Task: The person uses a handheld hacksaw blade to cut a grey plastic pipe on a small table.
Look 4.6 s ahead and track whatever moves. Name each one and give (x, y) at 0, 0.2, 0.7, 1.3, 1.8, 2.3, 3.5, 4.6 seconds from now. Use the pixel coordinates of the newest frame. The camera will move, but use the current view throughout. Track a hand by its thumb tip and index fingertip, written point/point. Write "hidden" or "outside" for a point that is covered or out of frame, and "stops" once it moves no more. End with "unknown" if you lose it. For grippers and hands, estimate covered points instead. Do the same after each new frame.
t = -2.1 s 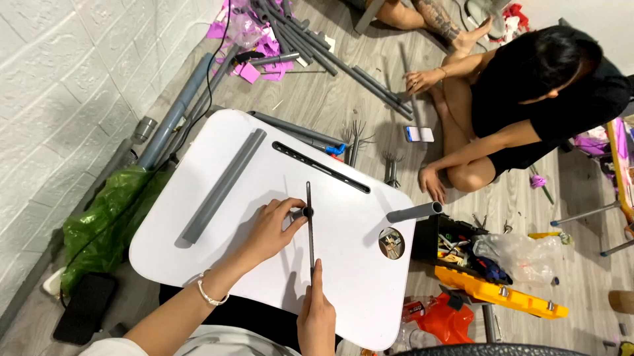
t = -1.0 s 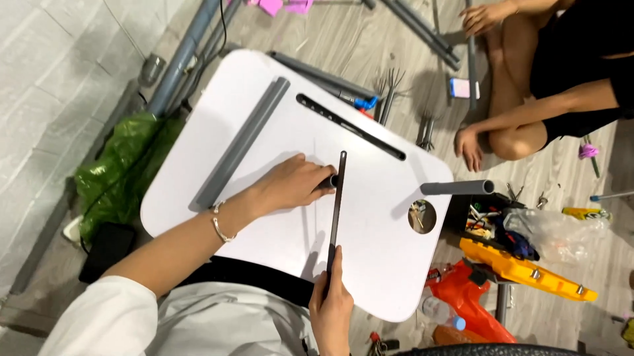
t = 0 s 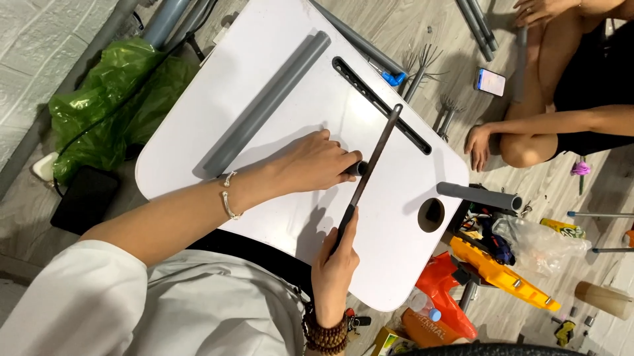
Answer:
hacksaw blade with black handle: (364, 181) (362, 181) (348, 218) (372, 150) (350, 213) (348, 207) (350, 199) (350, 205)
short grey plastic pipe: (355, 168) (356, 166) (357, 158) (355, 160) (356, 155) (353, 153) (352, 152) (356, 144)
left hand: (352, 183)/(352, 162) (355, 177)/(351, 160) (354, 168)/(347, 154) (353, 170)/(347, 155) (353, 165)/(345, 154) (351, 164)/(344, 151) (353, 166)/(347, 149) (354, 157)/(340, 147)
right hand: (333, 232)/(360, 208) (331, 234)/(357, 211) (324, 274)/(345, 252) (341, 214)/(344, 204) (329, 269)/(326, 267) (324, 262)/(318, 261) (326, 265)/(350, 243) (323, 277)/(350, 255)

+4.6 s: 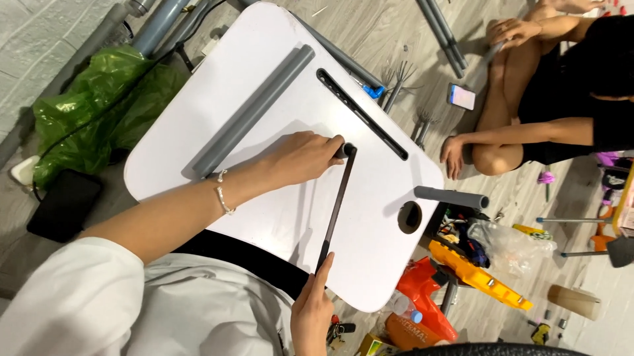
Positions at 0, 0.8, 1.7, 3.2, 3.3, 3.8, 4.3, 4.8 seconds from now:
hacksaw blade with black handle: (337, 210) (346, 151) (345, 139) (220, 187) (183, 207) (272, 195) (288, 196) (343, 183)
short grey plastic pipe: (343, 150) (333, 154) (327, 163) (218, 219) (168, 224) (236, 144) (229, 193) (307, 139)
left hand: (341, 163)/(328, 153) (331, 165)/(322, 155) (326, 171)/(321, 162) (209, 196)/(214, 201) (171, 210)/(165, 238) (229, 134)/(247, 120) (204, 214)/(230, 188) (312, 159)/(314, 144)
right hand: (311, 280)/(337, 258) (313, 223)/(344, 195) (308, 216)/(339, 186) (240, 291)/(242, 241) (227, 298)/(229, 257) (271, 272)/(280, 240) (317, 275)/(315, 237) (334, 243)/(335, 222)

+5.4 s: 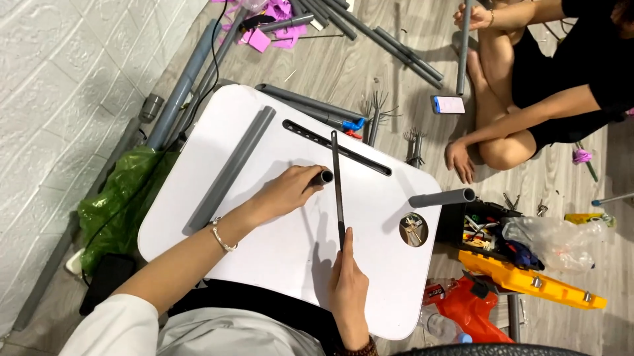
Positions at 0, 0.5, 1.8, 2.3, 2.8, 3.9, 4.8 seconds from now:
short grey plastic pipe: (320, 179) (327, 180) (331, 176) (334, 186) (330, 175) (322, 166) (305, 148)
left hand: (322, 187)/(327, 176) (328, 189)/(331, 177) (329, 185)/(331, 173) (331, 194)/(333, 185) (327, 183)/(329, 173) (325, 174)/(324, 167) (308, 154)/(305, 144)
right hand: (339, 256)/(354, 230) (339, 252)/(356, 226) (336, 268)/(351, 240) (337, 246)/(353, 220) (337, 272)/(351, 243) (339, 249)/(353, 221) (330, 251)/(340, 226)

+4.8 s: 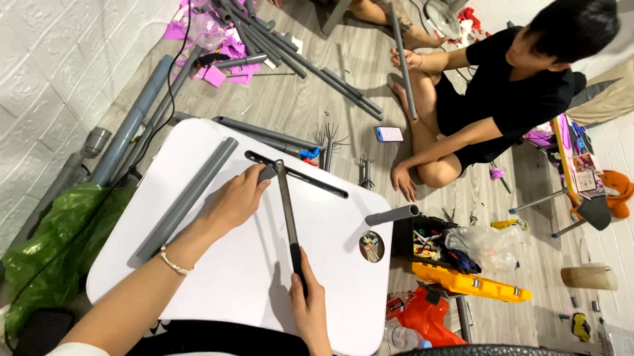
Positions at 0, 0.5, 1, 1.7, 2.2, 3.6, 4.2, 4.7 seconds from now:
hacksaw blade with black handle: (291, 227) (300, 223) (309, 208) (301, 225) (298, 215) (298, 200) (296, 206) (292, 205)
short grey plastic pipe: (263, 175) (275, 181) (293, 206) (278, 186) (279, 190) (285, 189) (277, 175) (273, 175)
left hand: (266, 181)/(263, 171) (278, 189)/(272, 176) (293, 217)/(290, 202) (280, 194)/(276, 183) (279, 198)/(277, 187) (286, 194)/(290, 182) (280, 182)/(286, 170) (278, 181)/(282, 170)
right hand: (294, 276)/(302, 249) (301, 274)/(309, 247) (306, 255)/(316, 231) (300, 276)/(308, 251) (299, 262)/(307, 238) (299, 263)/(311, 233) (301, 267)/(312, 238) (298, 268)/(307, 239)

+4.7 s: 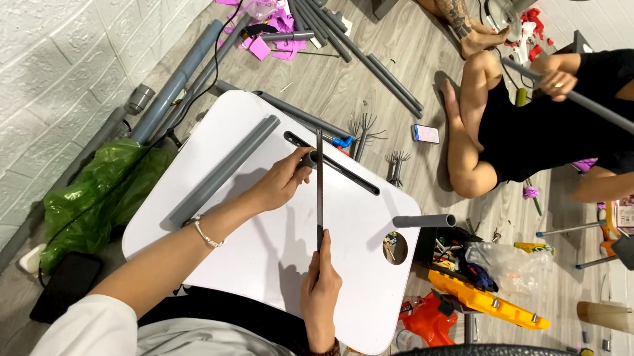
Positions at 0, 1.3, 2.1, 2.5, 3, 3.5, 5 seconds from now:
hacksaw blade with black handle: (320, 194) (322, 199) (323, 197) (327, 197) (329, 188) (334, 177) (307, 195)
left hand: (312, 168)/(317, 157) (308, 163)/(307, 153) (313, 166)/(312, 155) (312, 175)/(314, 160) (318, 173)/(318, 171) (319, 172)/(319, 164) (301, 170)/(300, 163)
right hand: (316, 257)/(330, 230) (317, 256)/(331, 226) (311, 256)/(327, 230) (320, 255)/(333, 227) (312, 250)/(333, 223) (318, 233)/(333, 209) (294, 254)/(311, 224)

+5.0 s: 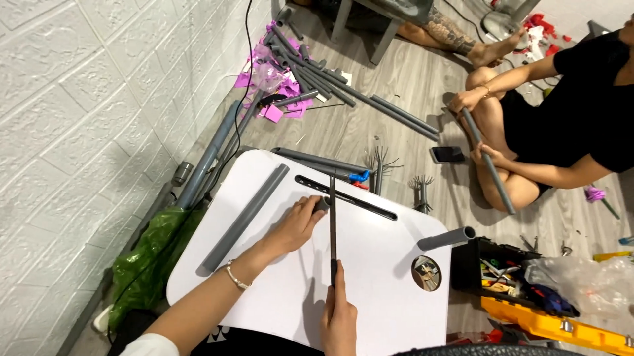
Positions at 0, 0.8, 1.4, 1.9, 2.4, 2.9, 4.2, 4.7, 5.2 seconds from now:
hacksaw blade with black handle: (333, 234) (338, 234) (341, 222) (341, 234) (344, 229) (345, 229) (345, 232) (368, 254) (348, 222)
short grey plastic pipe: (320, 205) (327, 212) (332, 224) (331, 224) (337, 229) stops
left hand: (321, 212)/(320, 206) (327, 221)/(325, 217) (330, 231)/(330, 219) (330, 230)/(329, 221) (334, 236)/(334, 230) stops
right hand: (331, 293)/(342, 262) (338, 292)/(351, 261) (339, 285)/(353, 257) (340, 298)/(354, 267) (347, 291)/(358, 261) (344, 292)/(357, 263) (344, 286)/(349, 270) (359, 275)/(356, 273) (341, 268)/(339, 272)

